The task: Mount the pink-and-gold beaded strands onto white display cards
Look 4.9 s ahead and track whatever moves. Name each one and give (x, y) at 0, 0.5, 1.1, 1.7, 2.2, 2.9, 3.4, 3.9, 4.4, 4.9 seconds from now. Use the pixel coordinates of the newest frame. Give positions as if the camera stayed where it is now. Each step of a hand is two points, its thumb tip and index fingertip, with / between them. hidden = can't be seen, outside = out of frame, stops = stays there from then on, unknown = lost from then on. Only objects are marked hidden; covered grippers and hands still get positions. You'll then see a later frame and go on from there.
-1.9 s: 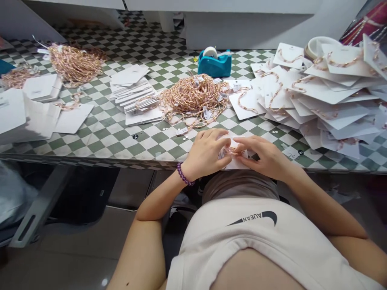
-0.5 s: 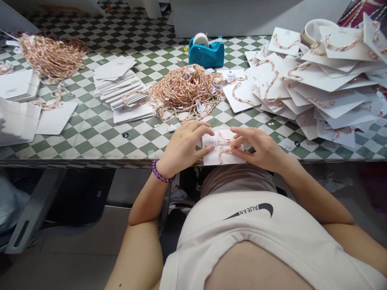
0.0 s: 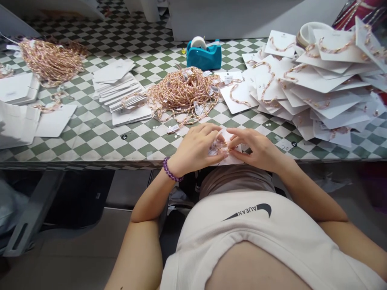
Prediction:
right hand: (232, 150)/(226, 132) (231, 150)/(226, 134) (233, 155)/(239, 155) (231, 151)/(236, 156) (225, 153)/(231, 158) (229, 152)/(232, 161) (222, 148)/(228, 150) (228, 147)/(228, 142) (238, 141)/(226, 135) (226, 144)/(227, 144)

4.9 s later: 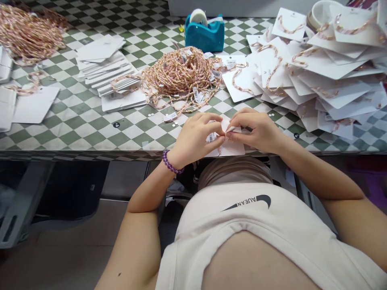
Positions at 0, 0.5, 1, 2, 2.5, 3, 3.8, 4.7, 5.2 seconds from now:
right hand: (227, 134)/(228, 134) (227, 133)/(226, 133) (223, 138)/(227, 134) (226, 135)/(224, 135) (223, 134)/(222, 124) (225, 132)/(229, 116) (228, 127)/(226, 131) (228, 123)/(228, 124) (232, 137)/(227, 108)

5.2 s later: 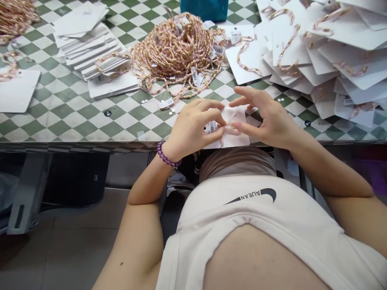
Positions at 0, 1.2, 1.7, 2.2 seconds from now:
right hand: (235, 126)/(231, 91) (231, 113)/(227, 110) (228, 116)/(224, 116) (232, 108)/(229, 102)

